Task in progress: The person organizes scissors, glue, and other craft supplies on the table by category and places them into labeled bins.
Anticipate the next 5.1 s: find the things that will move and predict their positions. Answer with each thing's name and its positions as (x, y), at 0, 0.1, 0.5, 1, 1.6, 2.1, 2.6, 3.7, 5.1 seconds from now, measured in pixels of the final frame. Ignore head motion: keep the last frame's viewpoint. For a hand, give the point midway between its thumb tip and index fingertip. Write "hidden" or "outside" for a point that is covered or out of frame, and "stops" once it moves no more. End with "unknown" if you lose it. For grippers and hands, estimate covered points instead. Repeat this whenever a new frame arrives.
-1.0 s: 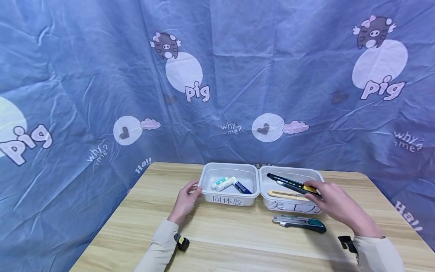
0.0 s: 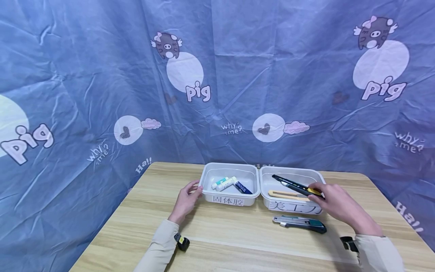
black and yellow utility knife: (298, 187) (298, 187) (295, 190) (301, 197) hidden hidden hidden hidden hidden
right hand: (314, 196) (314, 196) (313, 198) (311, 198) (301, 199) (303, 200) (303, 205) (305, 224) (301, 220)

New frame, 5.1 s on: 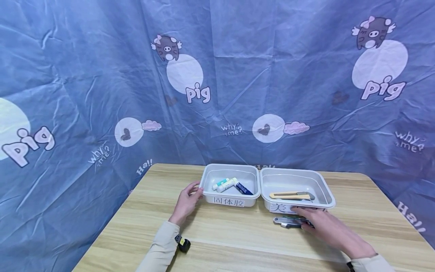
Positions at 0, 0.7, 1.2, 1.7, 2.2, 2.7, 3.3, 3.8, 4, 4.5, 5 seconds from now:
gray and teal utility knife: (299, 223) (299, 223) (299, 223) (296, 225) (294, 224) (292, 220) (294, 211) (291, 196) (293, 192) (297, 187) (299, 185)
right hand: (302, 220) (307, 227) (307, 228) (305, 230) (301, 227) (299, 224) (302, 216) (300, 202) (301, 196) (305, 191) (307, 190)

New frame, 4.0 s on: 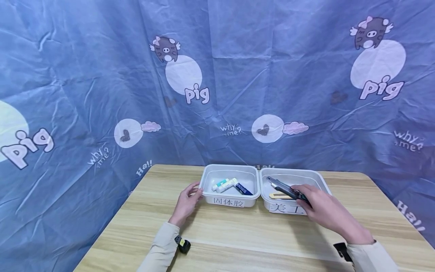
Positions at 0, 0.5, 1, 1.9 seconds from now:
gray and teal utility knife: (292, 192) (296, 187) (299, 185) (299, 188)
right hand: (300, 196) (304, 191) (307, 190) (311, 188)

